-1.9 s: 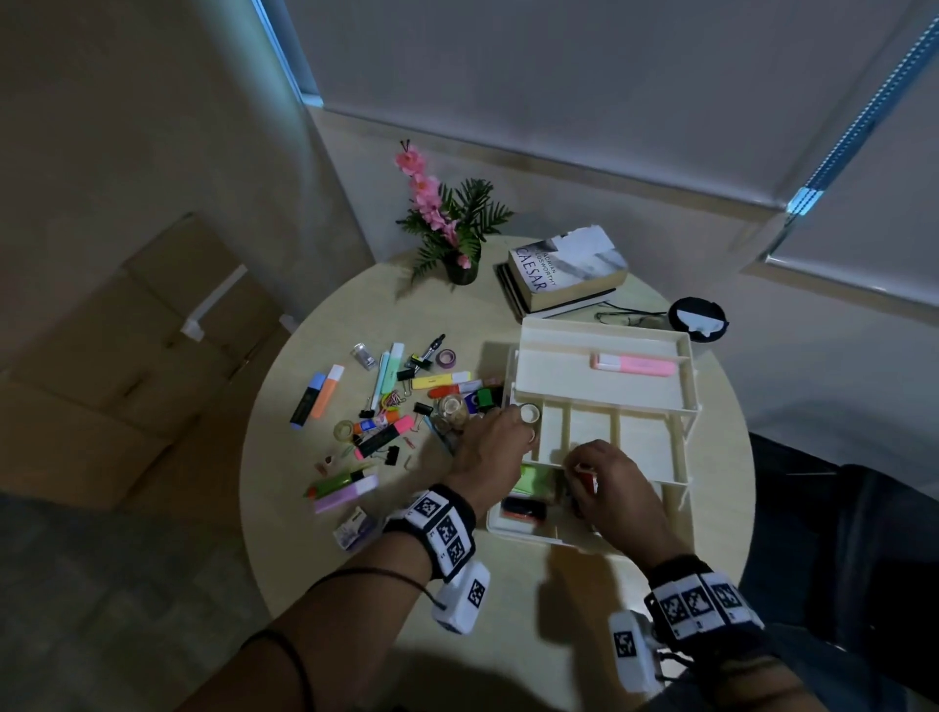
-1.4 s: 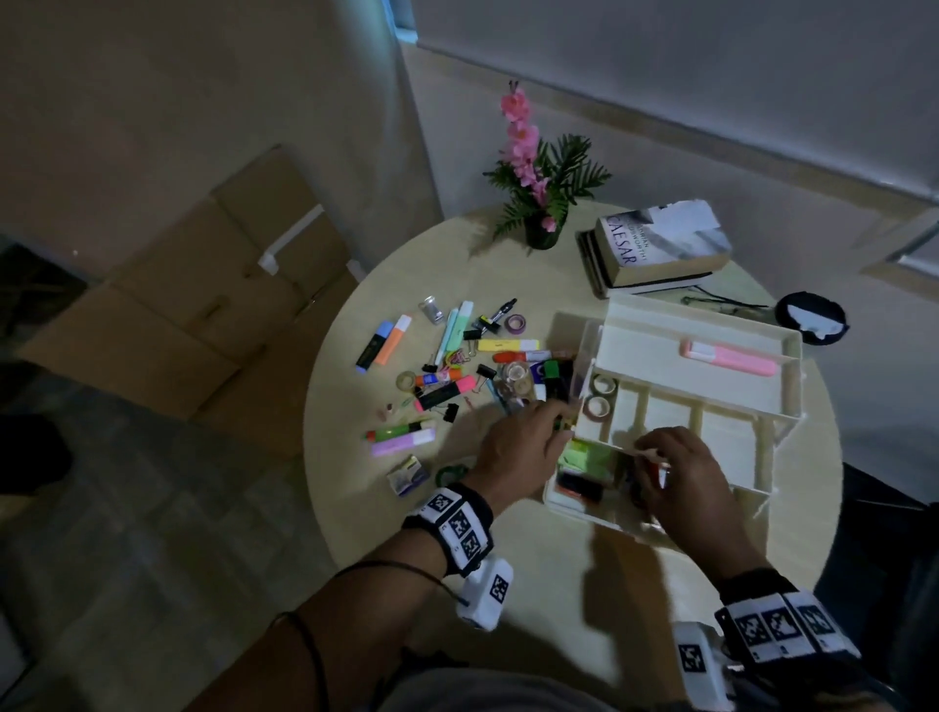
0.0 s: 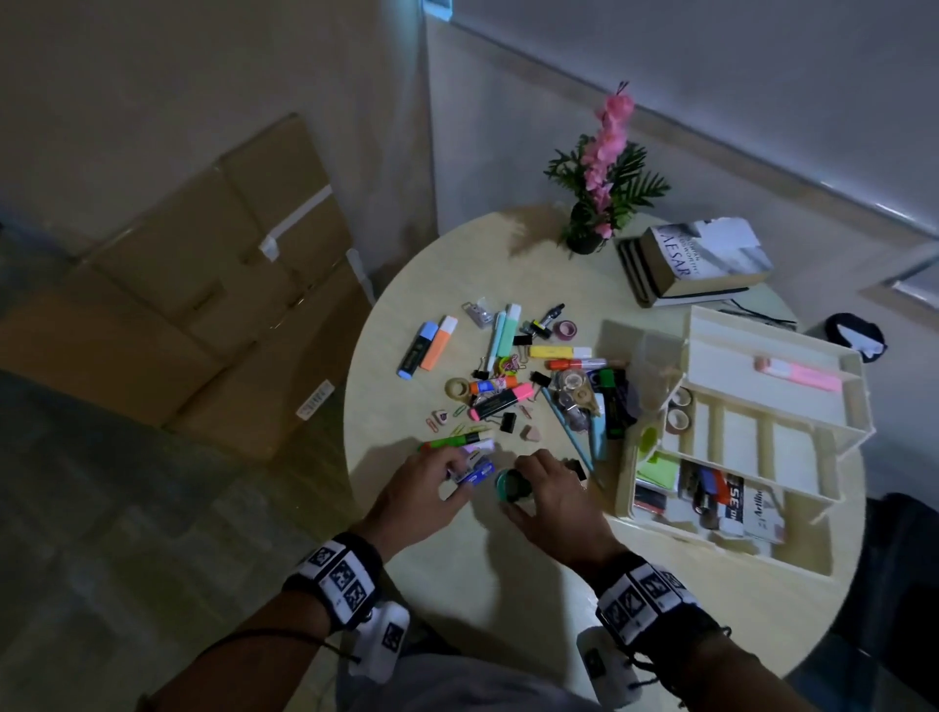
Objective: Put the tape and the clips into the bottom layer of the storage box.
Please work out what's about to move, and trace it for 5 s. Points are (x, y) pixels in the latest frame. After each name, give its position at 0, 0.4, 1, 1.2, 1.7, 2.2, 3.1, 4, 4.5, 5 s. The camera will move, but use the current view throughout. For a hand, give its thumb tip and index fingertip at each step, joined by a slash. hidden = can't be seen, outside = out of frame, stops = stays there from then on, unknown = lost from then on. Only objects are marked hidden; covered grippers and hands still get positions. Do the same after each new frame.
small blue and white box: (472, 470) (587, 458) (768, 442) (762, 437) (746, 429) (750, 427) stops
green tape roll: (512, 484) (640, 503) (852, 567) (840, 544) (793, 507) (780, 502) stops
clear tape rolls: (574, 386) (574, 386) (574, 386) (574, 386) (574, 386) (574, 386) (574, 386) (564, 386) (559, 386) (555, 394)
left hand: (471, 487)/(463, 475) (585, 475)/(578, 462) (785, 460)/(764, 448) (782, 447)/(759, 440) (766, 456)/(742, 425) (746, 446)/(747, 435) (770, 488)/(751, 448) (448, 495)/(455, 485) (484, 469)/(491, 457) (528, 431)/(527, 438)
right hand: (505, 509)/(516, 479) (619, 520)/(637, 492) (833, 576)/(831, 562) (837, 562)/(821, 568) (778, 521)/(771, 511) (808, 532)/(790, 516) (788, 557)/(792, 532) (569, 390)/(574, 395) (564, 386)/(588, 377) (556, 392)/(569, 396)

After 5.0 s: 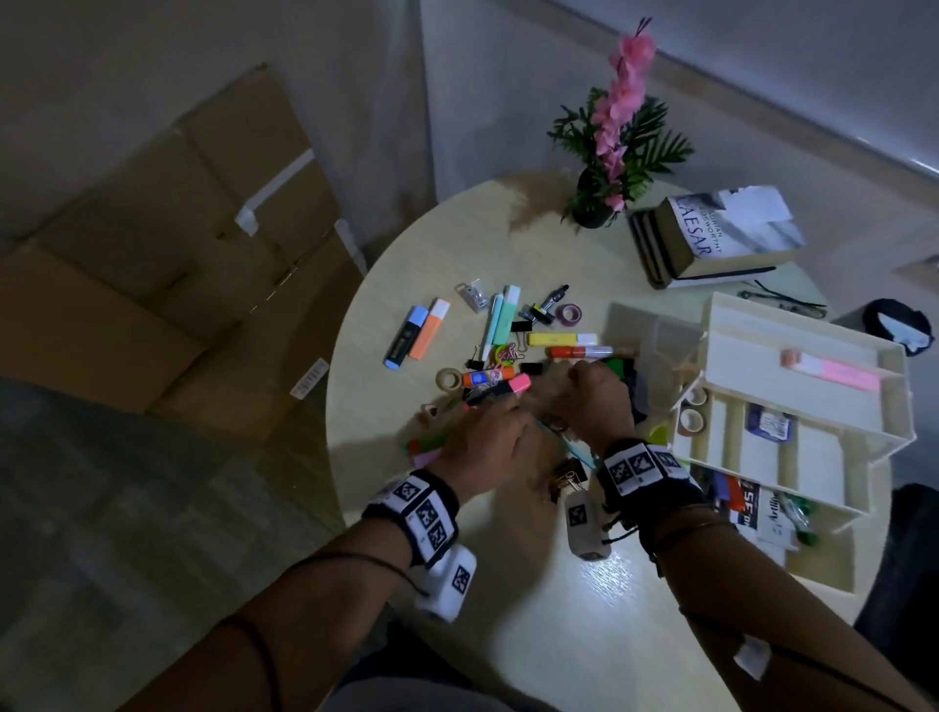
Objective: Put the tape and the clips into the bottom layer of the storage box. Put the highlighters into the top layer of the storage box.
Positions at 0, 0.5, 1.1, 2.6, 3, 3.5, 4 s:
clear tape rolls: (555, 388) (724, 500) (820, 576) hidden hidden (778, 525) (778, 525)
small clear jar of clips: hidden hidden (603, 408) (740, 439) (753, 436) stops
purple highlighter: (427, 457) (427, 457) (427, 457) (427, 457) (427, 457) (427, 457) (465, 446)
light blue highlighter: (602, 422) (602, 422) (602, 422) (602, 422) (602, 422) (602, 422) (598, 399)
left hand: (523, 433)/(523, 438) (567, 430)/(582, 412) (620, 423)/(631, 411) (773, 462)/(762, 433) (787, 463)/(770, 437) (484, 467)/(490, 439) (466, 474)/(459, 453)
right hand: (556, 386)/(571, 390) (702, 489)/(727, 475) (799, 578)/(838, 570) (820, 538)/(826, 548) (796, 540)/(800, 545) (618, 484)/(609, 455) (575, 440)/(579, 408)

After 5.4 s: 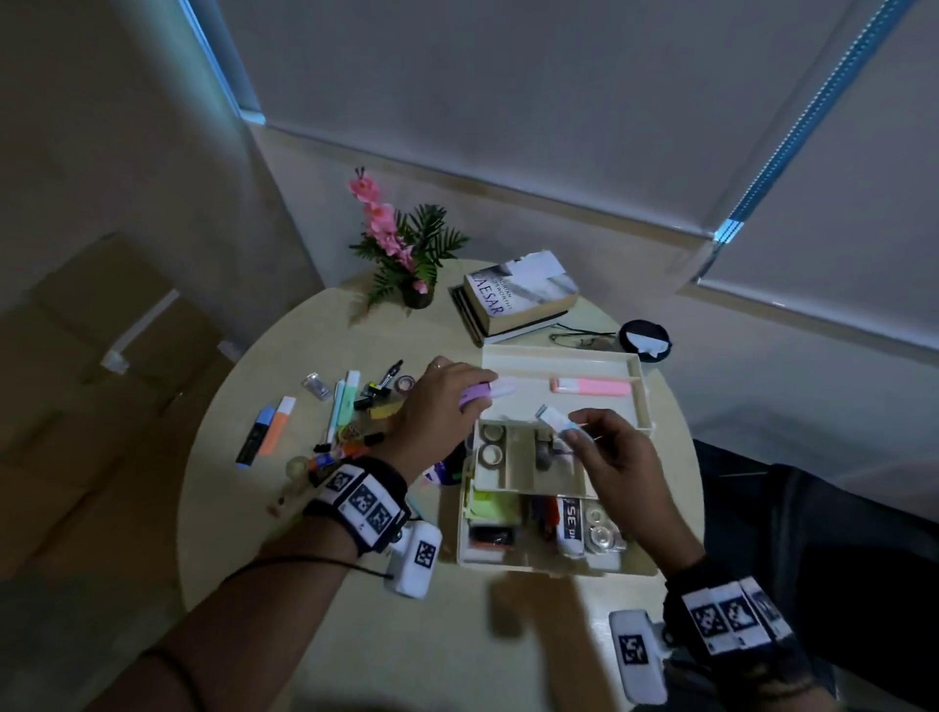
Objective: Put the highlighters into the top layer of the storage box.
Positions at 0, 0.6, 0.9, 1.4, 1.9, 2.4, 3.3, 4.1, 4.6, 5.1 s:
purple highlighter: (483, 391) (534, 384) (538, 383) (530, 382) (521, 382) stops
light blue highlighter: (565, 427) (581, 407) (580, 405) (581, 401) (592, 403) stops
yellow highlighter: (400, 408) (400, 408) (400, 408) (400, 408) (400, 408) (395, 407) (413, 434) (505, 425) (580, 407) (596, 405)
orange glue stick: (333, 455) (333, 455) (333, 455) (333, 455) (333, 455) (333, 455) (335, 454) (364, 462) (496, 549) (499, 557)
left hand: (485, 400)/(489, 374) (516, 394)/(532, 379) (515, 397)/(527, 386) (512, 396)/(518, 383) (379, 479)/(385, 476) (263, 559)/(273, 556) (310, 464)/(314, 460) (342, 470)/(346, 462) (476, 542)/(484, 536) (455, 546)/(471, 550)
right hand: (572, 434)/(569, 425) (593, 407)/(581, 398) (581, 414)/(579, 393) (589, 415)/(576, 392) (446, 429)/(435, 419) (407, 404)/(406, 406) (405, 439)/(411, 432) (494, 436)/(505, 421) (580, 421)/(581, 403) (604, 422)/(597, 397)

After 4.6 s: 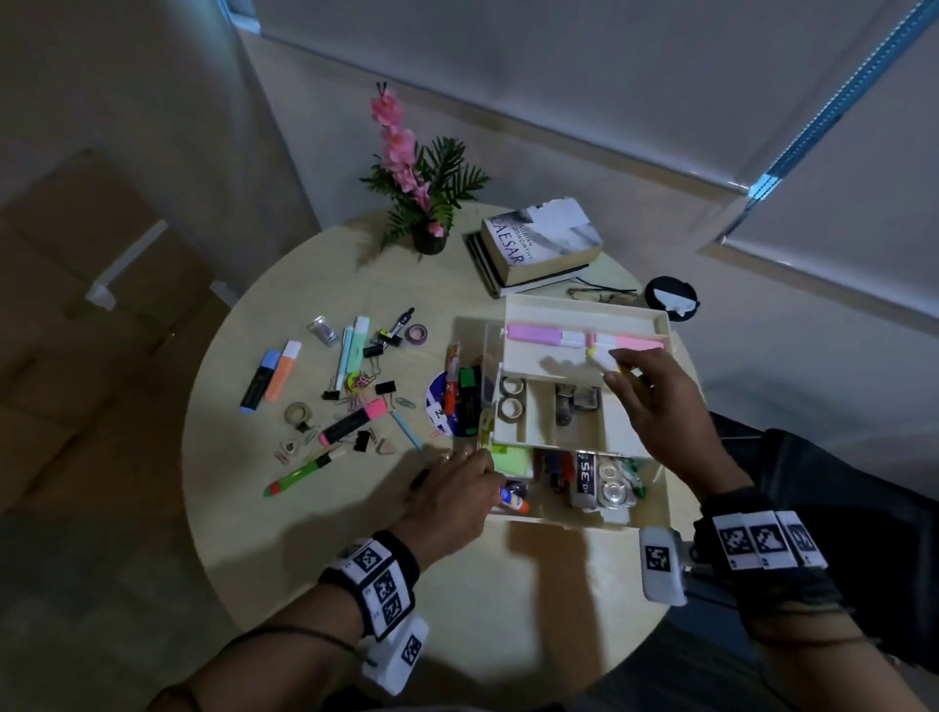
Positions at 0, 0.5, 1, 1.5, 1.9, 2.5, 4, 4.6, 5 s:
yellow highlighter: (609, 363) (617, 362) (616, 370) (604, 371) (635, 379) stops
thin blue pencil: (405, 427) (405, 427) (405, 427) (405, 427) (405, 427) (405, 431) (564, 321) (566, 322) (575, 321)
black and pink highlighter: (352, 421) (352, 421) (352, 421) (352, 421) (352, 421) (352, 421) (420, 329) (549, 290) (553, 310)
green marker pen: (301, 471) (301, 471) (301, 471) (301, 471) (307, 479) (316, 490) (390, 344) (531, 294) (535, 303)
left hand: (494, 493)/(501, 487) (471, 496)/(486, 500) (485, 503)/(496, 497) (476, 512)/(488, 504) (341, 493)/(347, 472) (305, 500)/(305, 493) (398, 353)/(403, 346) (531, 304)/(529, 296) (536, 307)/(530, 296)
right hand: (611, 377)/(613, 359) (631, 379)/(625, 353) (631, 378)/(624, 363) (628, 376)/(619, 368) (540, 409)/(531, 398) (433, 440)/(431, 448) (605, 321)/(595, 324) (607, 347)/(605, 341) (609, 345)/(606, 335)

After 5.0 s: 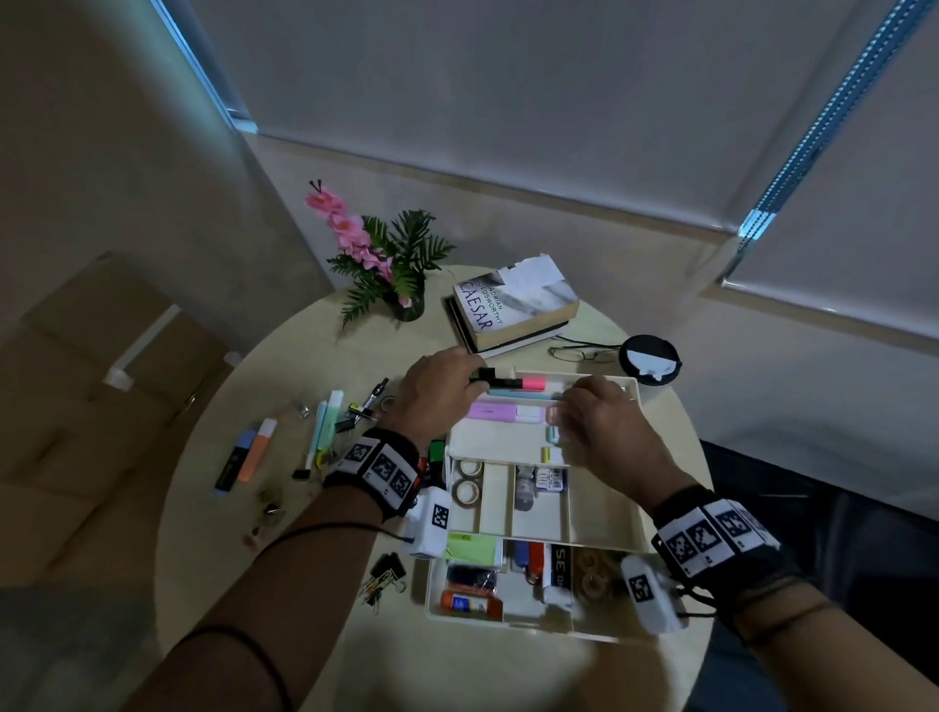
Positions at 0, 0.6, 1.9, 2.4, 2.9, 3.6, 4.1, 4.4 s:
slim teal highlighter: (315, 433) (315, 433) (315, 433) (315, 433) (313, 425) (338, 406) (394, 390) (550, 365)
clear paper clip container: (301, 410) (301, 410) (301, 410) (301, 410) (301, 410) (301, 410) (305, 407) (311, 387)
left hand: (487, 383)/(484, 370) (477, 388)/(495, 379) (255, 472)/(253, 455) (232, 492)/(231, 481) (310, 444)/(295, 453) (304, 449)/(309, 441) (299, 413)/(308, 400) (311, 394)/(315, 379)
right hand: (568, 421)/(566, 408) (559, 411)/(565, 411) (365, 437)/(362, 432) (319, 450)/(321, 436) (361, 441)/(357, 442) (314, 414)/(315, 425) (385, 401)/(395, 407) (564, 381)/(558, 368)

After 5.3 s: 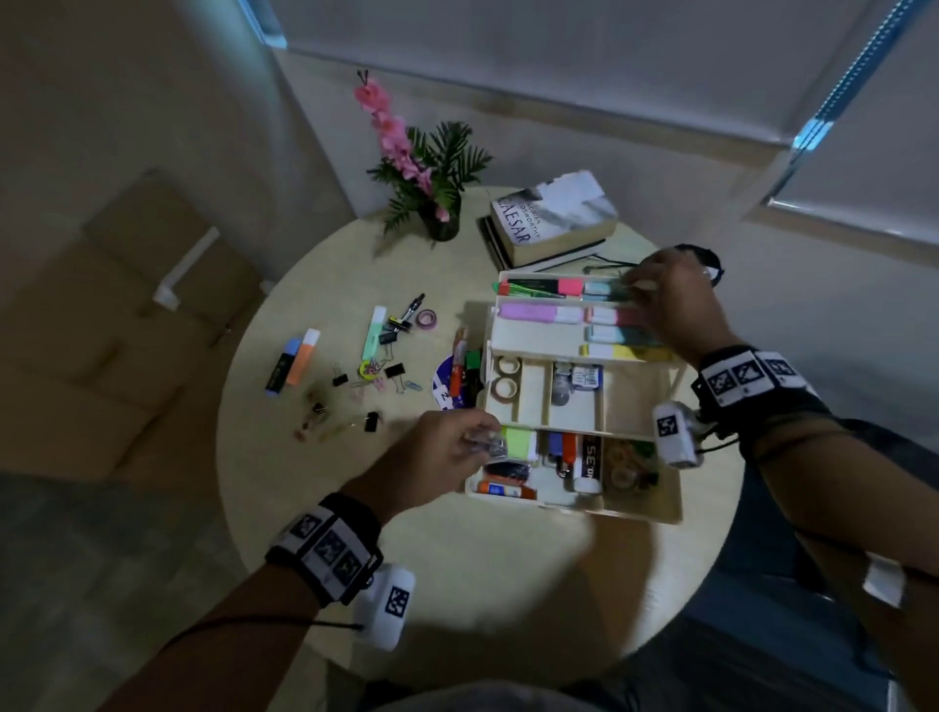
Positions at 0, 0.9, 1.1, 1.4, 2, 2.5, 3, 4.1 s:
clear paper clip container: (487, 442) (571, 499) (567, 498) hidden hidden hidden hidden (570, 478)
orange marker pen: (458, 363) (458, 363) (458, 363) (458, 363) (457, 343) (448, 348) (397, 354) (598, 295)
black and green highlighter: (471, 376) (471, 376) (471, 376) (471, 376) hidden hidden (393, 446) (701, 389)
left hand: (487, 456)/(498, 429) (564, 498)/(572, 492) (544, 485)/(573, 482) (504, 481)/(530, 477) (309, 457)/(324, 454) (316, 453)/(327, 451) (388, 360)/(397, 363) (599, 300)/(594, 275)
right hand: (636, 295)/(630, 287) (647, 472)/(631, 471) (622, 477)/(611, 481) (552, 450)/(543, 453) (425, 382)/(455, 330) (441, 371)/(461, 354) (387, 387)/(391, 381) (711, 372)/(721, 356)

